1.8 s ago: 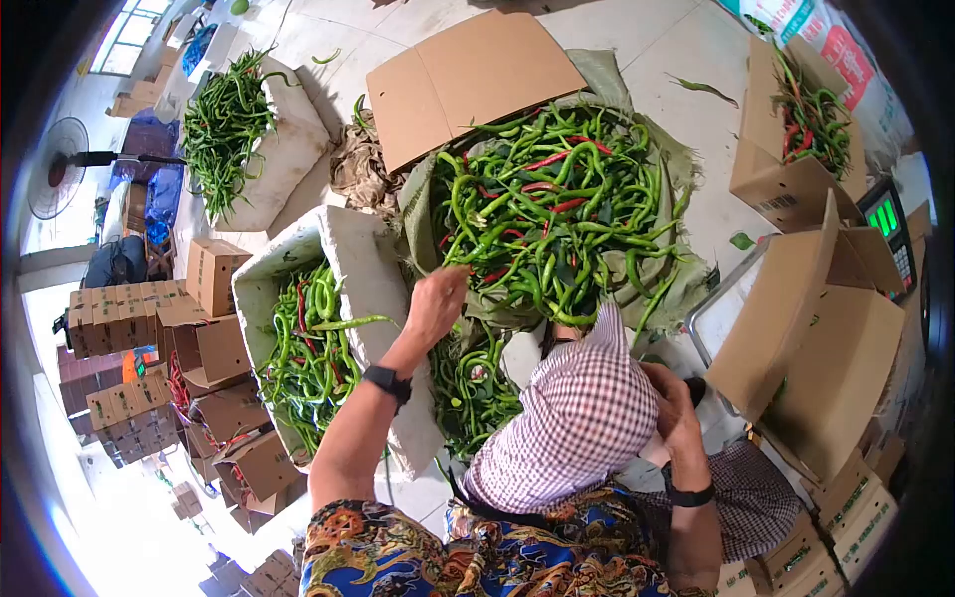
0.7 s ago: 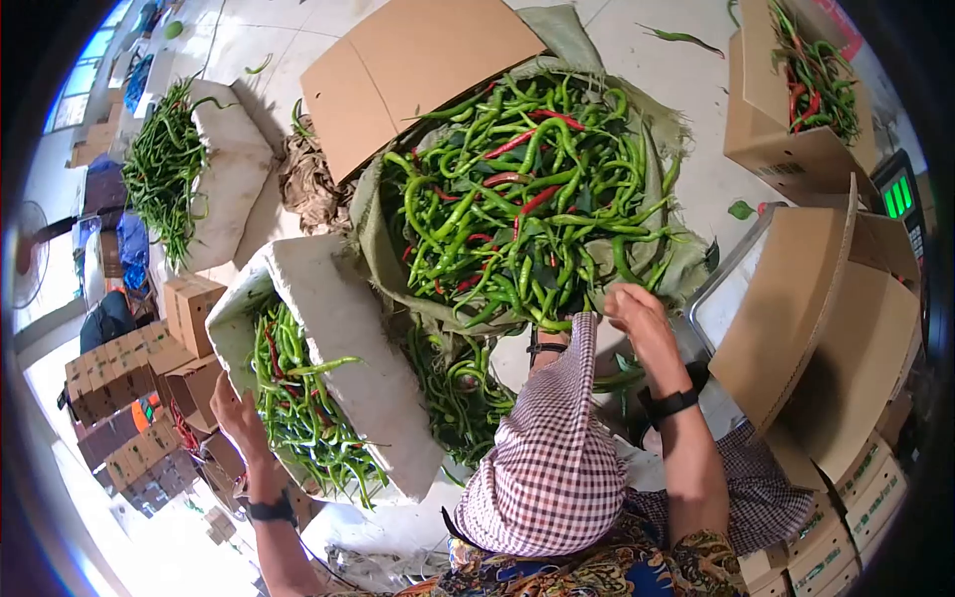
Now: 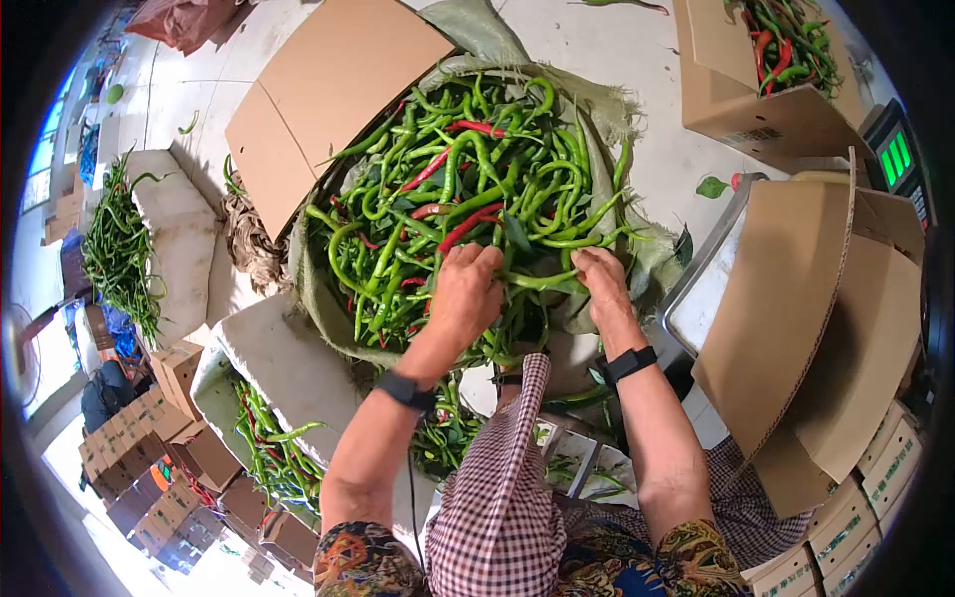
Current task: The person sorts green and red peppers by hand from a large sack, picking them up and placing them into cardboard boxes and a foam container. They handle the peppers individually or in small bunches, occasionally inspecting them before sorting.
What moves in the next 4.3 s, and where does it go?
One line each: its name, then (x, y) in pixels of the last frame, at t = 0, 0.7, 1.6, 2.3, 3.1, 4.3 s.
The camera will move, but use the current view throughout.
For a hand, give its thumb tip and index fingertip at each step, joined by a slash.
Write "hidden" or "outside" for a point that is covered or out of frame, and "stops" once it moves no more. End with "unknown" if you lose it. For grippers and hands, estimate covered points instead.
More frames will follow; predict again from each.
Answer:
large bunch of green peppers: hidden (556, 201) (519, 174) (331, 330) outside outside
wavy green pepper: hidden hidden hidden (602, 400) outside hidden
left hand: (493, 284)/(498, 263) (549, 206)/(518, 155) (560, 262)/(498, 163) (249, 326)/(311, 220) unknown
right hand: (572, 253)/(574, 248) (580, 217)/(590, 194) (521, 248)/(537, 186) (783, 357)/(730, 260) unknown

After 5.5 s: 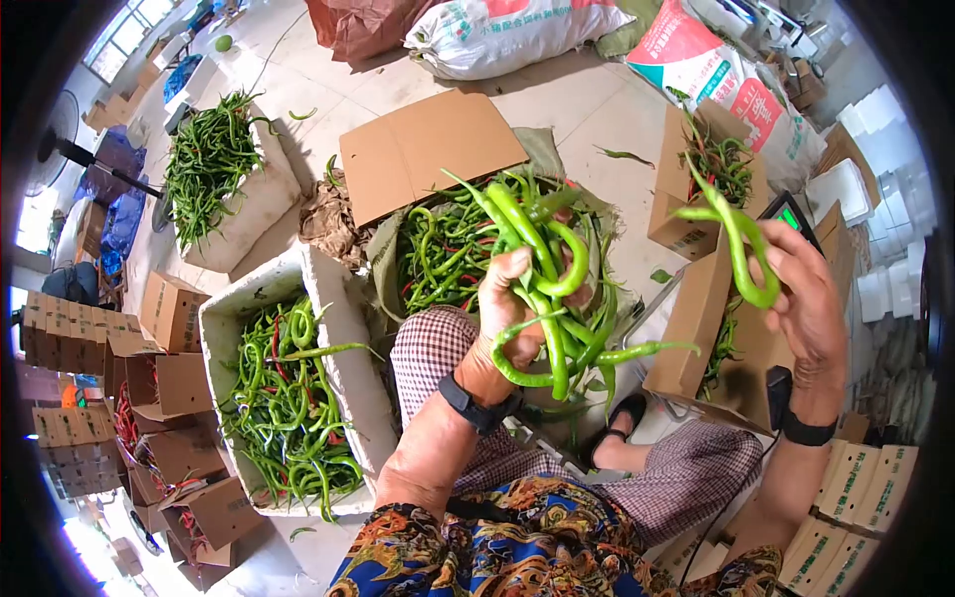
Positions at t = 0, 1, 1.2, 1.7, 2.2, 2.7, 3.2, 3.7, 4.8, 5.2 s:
large bunch of green peppers: (545, 284) (591, 307) (603, 308) (583, 294) (586, 289) (578, 288) (599, 295) (573, 284) (592, 298) (591, 292)
green pepper with red tip: (549, 206) (714, 214) (729, 202) hidden hidden hidden hidden hidden hidden hidden
long curved green pepper: hidden hidden hidden (541, 361) (606, 360) (768, 300) (718, 269) (716, 287) (693, 217) (728, 212)
left hand: (525, 254)/(560, 218) (594, 301)/(628, 270) (607, 304)/(635, 276) (571, 251)/(602, 234) (582, 253)/(595, 228) (552, 240)/(583, 225) (586, 270)/(611, 234) (533, 238)/(579, 208) (598, 259)/(617, 242) (602, 265)/(613, 243)
right hand: (776, 243)/(748, 234) (718, 198)/(700, 207) (738, 216)/(725, 218) (624, 417)/(636, 369) (626, 358)/(624, 343) (749, 300)/(738, 289) (713, 265)/(703, 260) (716, 310)/(708, 303) (690, 234)/(675, 226) (741, 237)/(718, 231)

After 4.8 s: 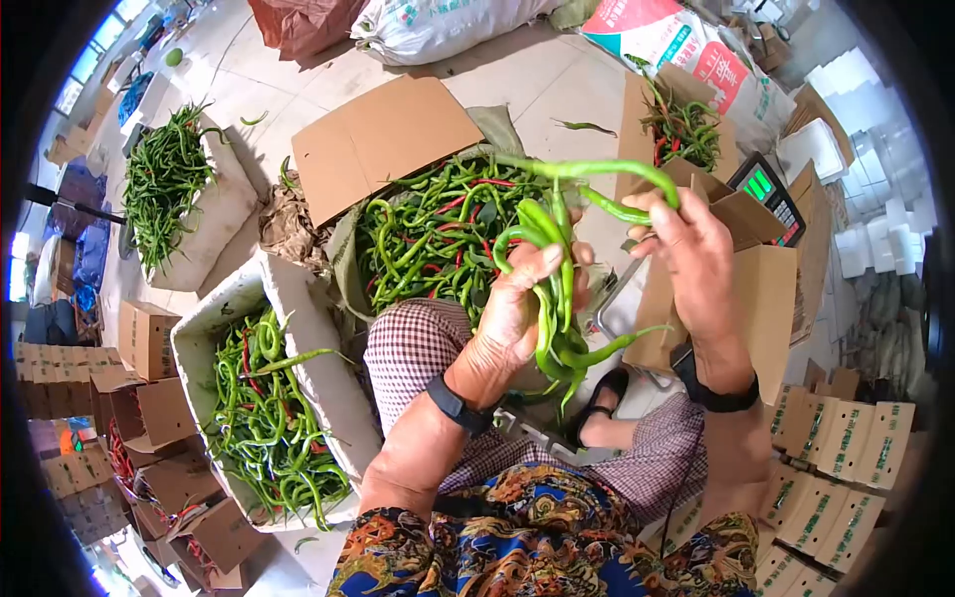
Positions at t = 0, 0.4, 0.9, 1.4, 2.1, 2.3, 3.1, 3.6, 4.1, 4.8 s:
large bunch of green peppers: (552, 284) (552, 277) (555, 290) (526, 259) (545, 268) (575, 267) (576, 308) (556, 289) (618, 264) (700, 289)
long curved green pepper: (660, 187) (698, 177) (726, 259) hidden hidden hidden hidden hidden hidden hidden
left hand: (554, 242)/(576, 219) (560, 247)/(573, 221) (554, 238)/(579, 221) (513, 223)/(538, 216) (588, 286)/(571, 214) (615, 306)/(607, 257) (615, 285)/(622, 260) (529, 225)/(564, 214) (530, 223)/(569, 204) (563, 246)/(581, 211)
right hand: (656, 206)/(639, 198) (715, 205)/(688, 199) (769, 286)/(763, 277) (571, 351)/(587, 331) (614, 234)/(615, 221) (601, 225)/(618, 206) (664, 208)/(647, 187) (630, 359)/(647, 331) (633, 332)/(633, 306) (695, 356)/(682, 329)

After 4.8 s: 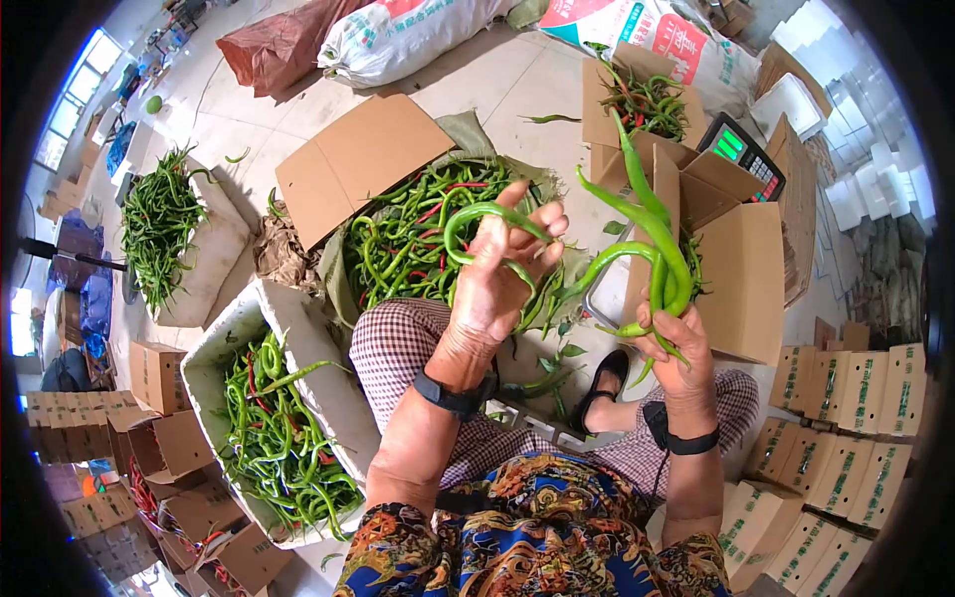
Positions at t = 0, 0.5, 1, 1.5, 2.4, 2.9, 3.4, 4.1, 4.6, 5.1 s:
large bunch of green peppers: (657, 246) (695, 271) (663, 317) (697, 314) (707, 298) (750, 281) (743, 259) (629, 204) (205, 412) hidden
hooked green pepper: hidden hidden hidden hidden (825, 285) (783, 261) hidden hidden hidden hidden
left hand: (499, 222)/(522, 191) (592, 300)/(572, 247) (610, 330)/(631, 272) (668, 376)/(648, 313) (720, 294)/(718, 271) (760, 290)/(753, 274) (754, 260)/(752, 249) (644, 145)/(648, 168) (191, 418)/(198, 412) (415, 327)/(414, 318)
right hand: (663, 314)/(647, 290) (680, 330)/(676, 305) (658, 358)/(653, 327) (682, 350)/(691, 326) (831, 320)/(814, 304) (800, 284)/(784, 274) (760, 289)/(748, 280) (766, 319)/(753, 300) (604, 363)/(587, 355) (525, 325)/(517, 329)

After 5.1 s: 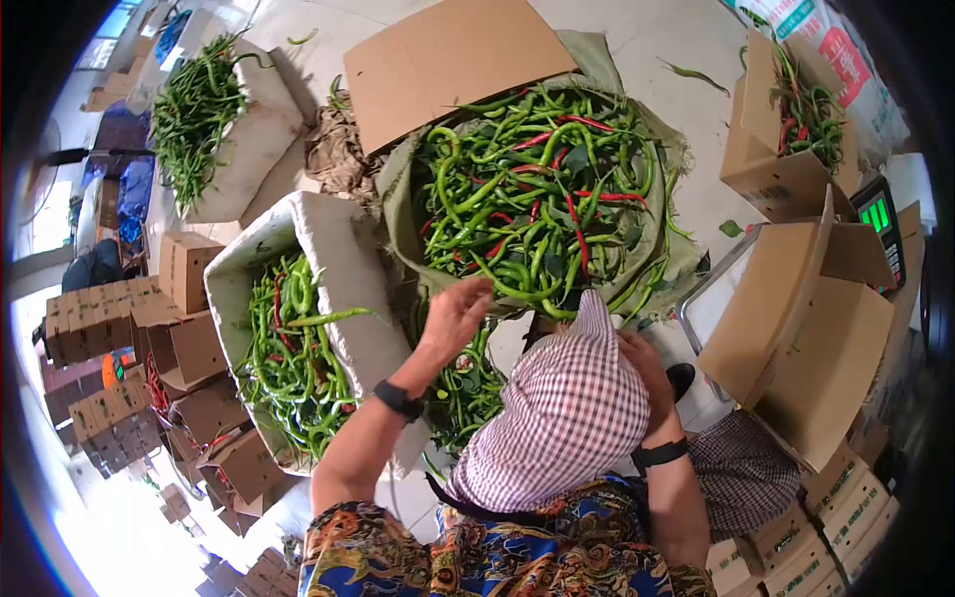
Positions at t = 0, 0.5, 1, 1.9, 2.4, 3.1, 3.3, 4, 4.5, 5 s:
long red pepper: (577, 231) (578, 218) (628, 165) (673, 205) (685, 207) (690, 212) (685, 222) (677, 215) (672, 204) (644, 220)
slender red pepper: (612, 197) (612, 197) (612, 197) (666, 217) (671, 214) (678, 214) (671, 223) (663, 222) hidden hidden
bunch of red peppers: hidden hidden hidden (566, 129) (574, 164) (567, 182) (554, 176) (539, 223) (616, 261) (563, 239)
left hand: (487, 299)/(488, 285) (564, 245)/(558, 213) (526, 192)/(530, 161) (552, 125)/(555, 114) (552, 171)/(565, 147) (580, 163)/(582, 147) (571, 166)/(581, 155) (565, 202)/(569, 191) (637, 270)/(631, 248) (574, 218)/(588, 218)
right hand: (620, 337)/(608, 334) (580, 249)/(591, 237) (638, 192)/(640, 180) (664, 223)/(666, 222) (666, 225)/(662, 228) (669, 225)/(667, 227) (664, 233)/(661, 235) (672, 218)/(651, 203) (657, 211)/(635, 204) (650, 218)/(636, 221)

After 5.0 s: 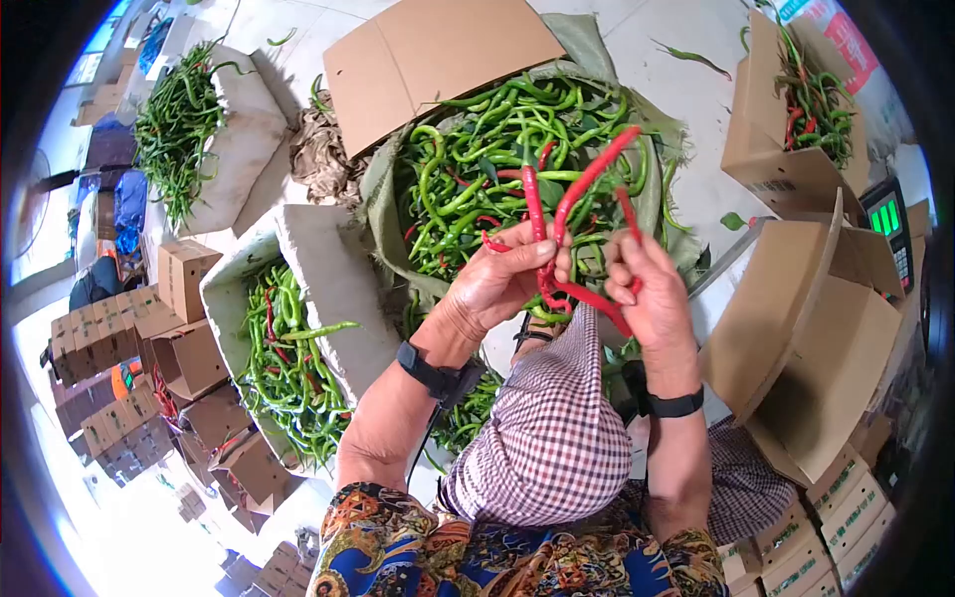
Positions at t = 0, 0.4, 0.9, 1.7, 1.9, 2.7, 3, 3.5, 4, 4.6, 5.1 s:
long red pepper: (633, 231) (669, 235) (864, 144) hidden hidden hidden hidden hidden hidden hidden hidden
bunch of red peppers: (549, 246) (335, 251) (264, 326) stops
small bunch of green peppers: hidden hidden hidden (475, 204) (458, 205) (502, 210) (532, 172) (665, 159) (752, 513) (728, 514) (740, 528)
arched green pepper: hidden hidden hidden hidden hidden hidden hidden hidden hidden (727, 483) (710, 469)
left hand: (550, 240)/(567, 237) (321, 275)/(317, 259) (216, 337)/(196, 314) (459, 222)/(441, 196) (446, 228)/(438, 214) (498, 214)/(482, 169) (536, 188)/(540, 171) (675, 268)/(680, 152) (699, 559)/(758, 478) (677, 526)/(698, 500) (631, 521)/(678, 480)
right hand: (637, 233)/(623, 235) (682, 249)/(660, 254) unknown

